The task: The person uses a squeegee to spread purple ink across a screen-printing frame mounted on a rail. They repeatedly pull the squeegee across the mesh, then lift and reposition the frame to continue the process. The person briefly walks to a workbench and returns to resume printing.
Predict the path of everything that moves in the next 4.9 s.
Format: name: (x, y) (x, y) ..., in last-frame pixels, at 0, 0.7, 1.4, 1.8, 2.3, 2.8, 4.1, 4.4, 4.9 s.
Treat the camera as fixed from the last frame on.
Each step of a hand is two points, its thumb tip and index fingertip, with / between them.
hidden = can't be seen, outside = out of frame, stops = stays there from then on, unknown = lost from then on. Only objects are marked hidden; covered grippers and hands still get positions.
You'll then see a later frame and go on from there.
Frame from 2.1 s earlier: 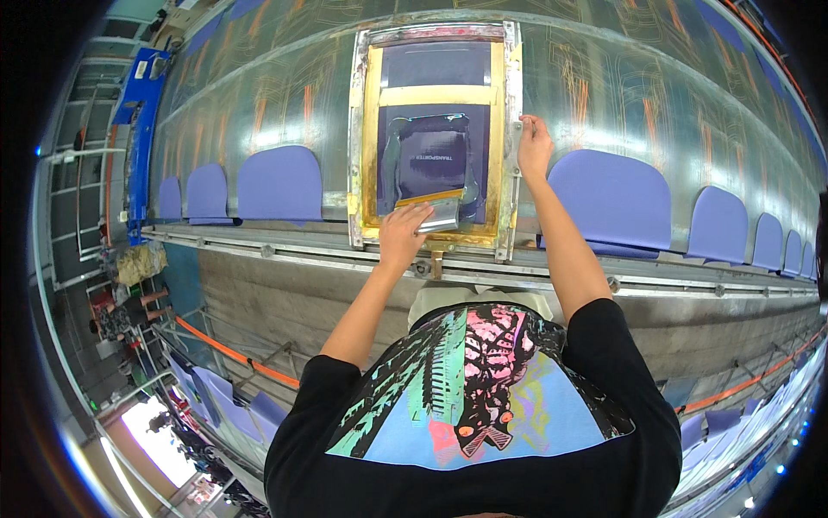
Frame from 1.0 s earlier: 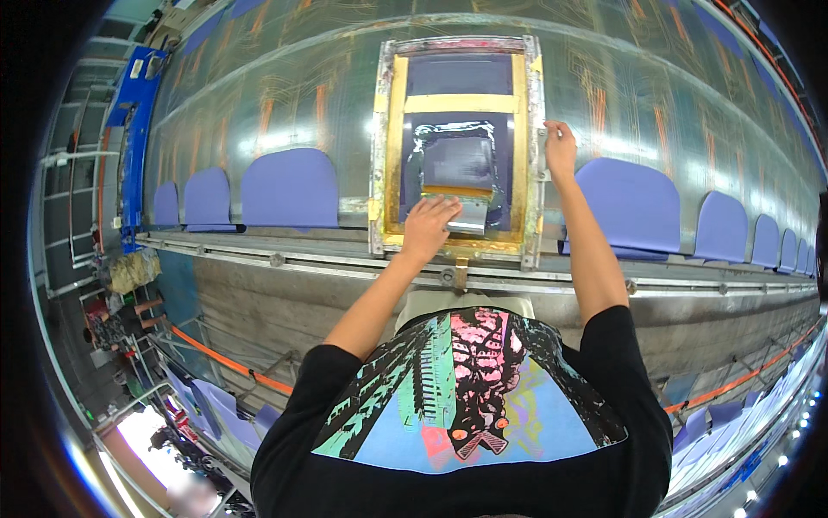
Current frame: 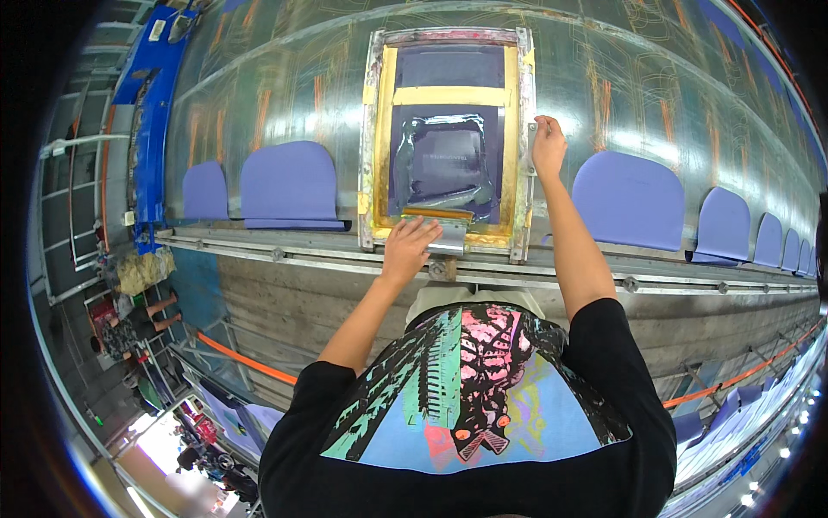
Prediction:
screen-printing frame with purple mesh and yellow tape: (448, 139) (448, 131) (394, 131) (396, 137) (395, 138) (418, 129) (337, 134) (344, 134) (358, 133)
metal-handled squeegee: (435, 229) (444, 179) (389, 197) (380, 225) (384, 143) (412, 194) (333, 130) (338, 186) (327, 134)
left hand: (425, 246)/(441, 225) (436, 190)/(449, 176) (384, 218)/(395, 193) (375, 240)/(384, 221) (376, 153)/(388, 140) (402, 212)/(414, 189) (318, 147)/(327, 130) (330, 199)/(342, 183) (322, 153)/(320, 138)
right hand: (542, 120)/(538, 120) (542, 112)/(537, 112) (487, 106)/(485, 107) (486, 113)/(484, 114) (484, 117)/(482, 119) (509, 100)/(507, 101) (421, 105)/(422, 106) (428, 105)/(428, 105) (444, 106)/(445, 104)

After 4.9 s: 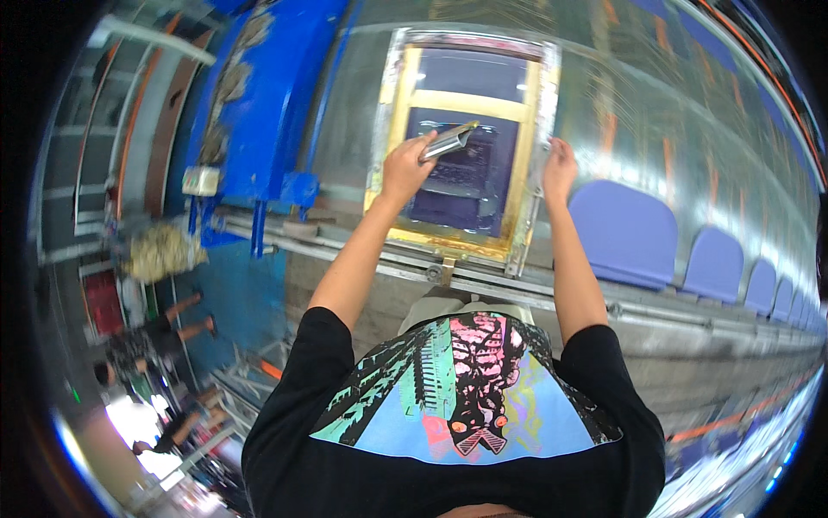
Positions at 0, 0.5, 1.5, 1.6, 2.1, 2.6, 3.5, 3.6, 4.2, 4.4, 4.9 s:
screen-printing frame with purple mesh and yellow tape: (463, 148) (511, 159) (160, 238) (157, 252) (125, 239) (125, 162) (147, 53) (151, 41) (175, 5) outside outside
metal-handled squeegee: (446, 141) (450, 175) (154, 289) (156, 301) (132, 285) (111, 194) (127, 75) (131, 64) (157, 17) (161, 7) outside
left hand: (435, 159)/(436, 142) (439, 165)/(442, 171) (143, 305)/(158, 288) (143, 315)/(156, 298) (125, 296)/(135, 286) (103, 200)/(116, 192) (119, 80)/(133, 73) (123, 68)/(137, 62) (151, 18)/(160, 17) (155, 7)/(164, 5) outside
right hand: (558, 150)/(555, 147) (626, 164)/(623, 154) (178, 108)/(173, 115) (161, 128)/(160, 136) (121, 159)/(124, 162) (140, 86)/(144, 86) (168, 7)/(176, 4) outside outside outside outside

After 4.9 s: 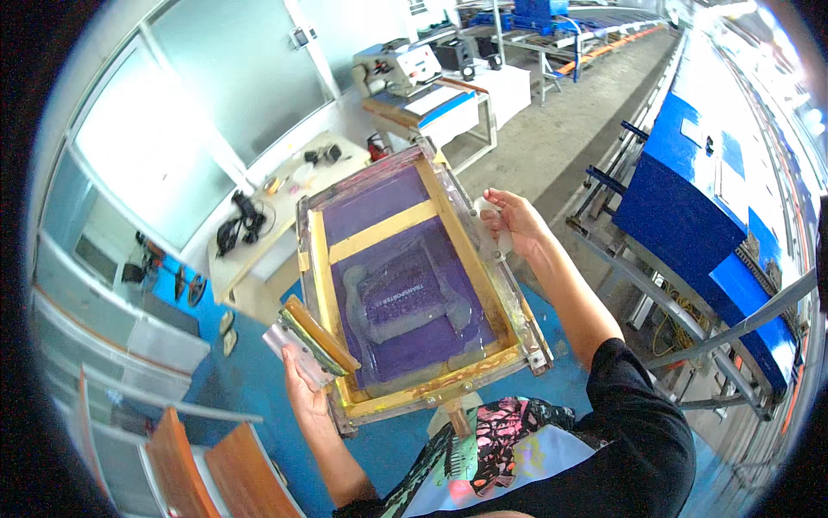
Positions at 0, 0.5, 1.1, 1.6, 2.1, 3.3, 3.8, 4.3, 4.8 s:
screen-printing frame with purple mesh and yellow tape: (408, 282) (468, 112) (542, 45) (578, 28) (687, 67) (799, 229) (794, 229) (797, 223) (792, 171)
metal-handled squeegee: (309, 343) (384, 132) (486, 46) (533, 24) (650, 49) (785, 200) (779, 200) (781, 202) (794, 184)
left hand: (278, 347)/(289, 335) (364, 123)/(375, 129) (476, 34)/(478, 44) (525, 15)/(527, 22) (643, 38)/(643, 44) (786, 191)/(782, 197) (781, 192)/(776, 198) (783, 192)/(778, 195) (796, 187)/(794, 188)
right hand: (490, 186)/(485, 193) (561, 92)/(555, 97) (592, 44)/(589, 46) (613, 27)/(611, 28) (720, 84)/(719, 86) (810, 265)/(809, 267) (805, 263)/(805, 266) (809, 248)/(809, 251) (793, 164)/(792, 164)

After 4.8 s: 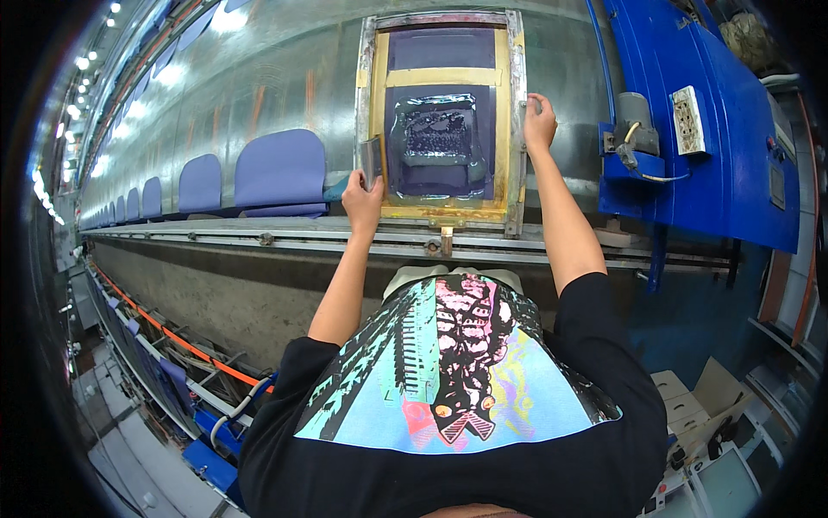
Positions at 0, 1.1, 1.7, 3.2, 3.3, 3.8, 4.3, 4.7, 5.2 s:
screen-printing frame with purple mesh and yellow tape: (441, 119) (460, 119) (446, 149) (390, 181) (394, 176) (409, 169) (321, 214) stops
metal-handled squeegee: (374, 164) (465, 120) (480, 213) (388, 180) (396, 190) (433, 225) (340, 270) (338, 276) (324, 243)
left hand: (378, 177)/(365, 177) (455, 129)/(463, 117) (474, 232)/(477, 206) (380, 193)/(387, 177) (388, 203)/(397, 189) (426, 245)/(431, 222) (341, 287)/(341, 265) (335, 289)/(339, 272) (322, 252)/(327, 241)
right hand: (528, 101)/(528, 98) (526, 77)/(522, 75) (517, 87)/(513, 85) (459, 127)/(457, 126) (460, 124)/(459, 123) (476, 111)/(473, 110) (379, 163)/(378, 161) (382, 166)/(382, 164) (382, 167)/(383, 166)

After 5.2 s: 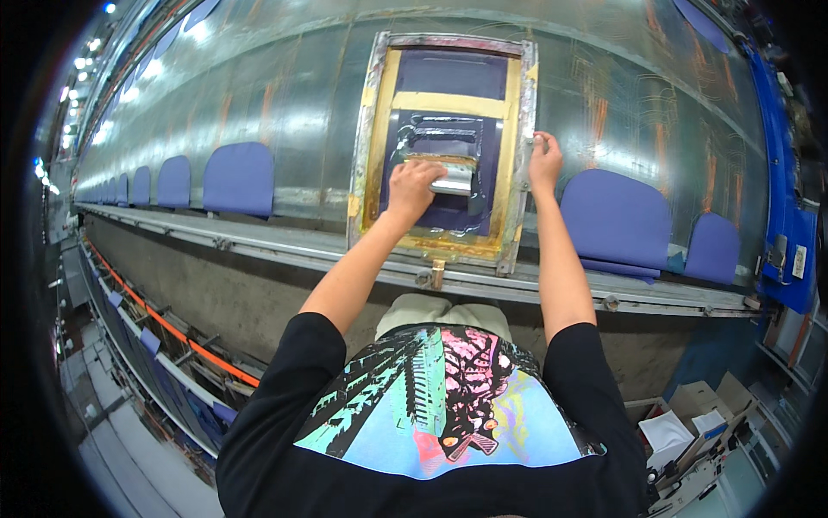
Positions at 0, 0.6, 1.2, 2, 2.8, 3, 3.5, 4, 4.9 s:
screen-printing frame with purple mesh and yellow tape: (444, 146) (442, 132) (380, 128) (390, 121) (372, 113) (366, 119) (349, 124) (375, 112) (307, 100)
metal-handled squeegee: (440, 174) (438, 208) (364, 207) (378, 163) (364, 181) (350, 194) (336, 126) (356, 175) (283, 188)
left hand: (431, 181)/(445, 173) (424, 230)/(440, 204) (357, 226)/(368, 203) (368, 171)/(380, 158) (355, 203)/(366, 178) (342, 214)/(352, 192) (323, 140)/(335, 127) (344, 188)/(355, 170) (274, 201)/(283, 183)
right hand: (539, 138)/(537, 136) (546, 120)/(544, 119) (473, 105)/(471, 105) (486, 102)/(486, 101) (464, 94)/(464, 95) (452, 96)/(453, 96) (434, 105)/(436, 105) (464, 85)/(466, 85) (385, 64)/(390, 64)

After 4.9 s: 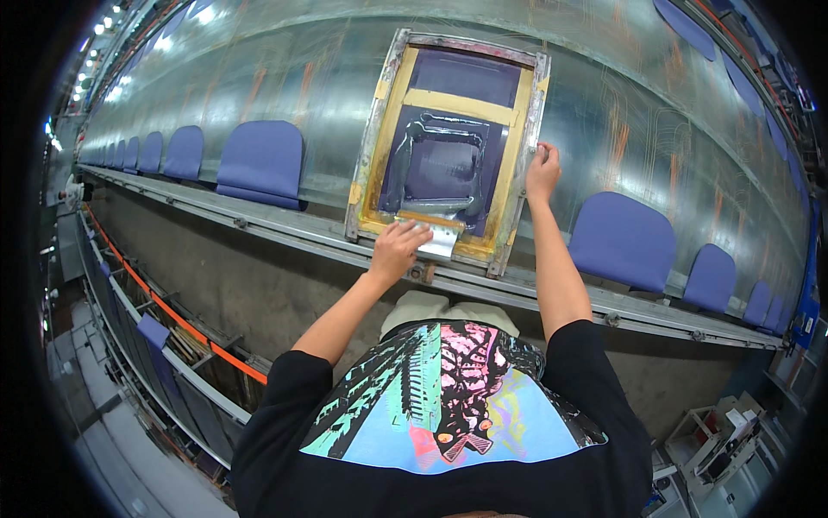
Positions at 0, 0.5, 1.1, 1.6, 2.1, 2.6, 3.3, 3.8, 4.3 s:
screen-printing frame with purple mesh and yellow tape: (450, 148) (443, 145) (481, 143) (441, 130) (443, 136) (451, 131) (433, 135) (416, 125) (422, 119)
metal-handled squeegee: (427, 234) (437, 146) (467, 209) (423, 199) (429, 174) (438, 178) (418, 206) (388, 222) (414, 133)
left hand: (411, 244)/(431, 230) (425, 150)/(440, 142) (450, 225)/(469, 205) (413, 213)/(429, 192) (415, 185)/(432, 171) (428, 183)/(444, 174) (406, 223)/(424, 202) (374, 232)/(394, 216) (405, 144)/(419, 131)
right hand: (542, 145)/(541, 143) (537, 144)/(537, 142) (572, 140)/(572, 139) (531, 129)/(530, 127) (538, 135)/(536, 134) (546, 130)/(545, 130) (526, 135)/(526, 134) (529, 121)/(527, 120) (518, 112)/(517, 112)

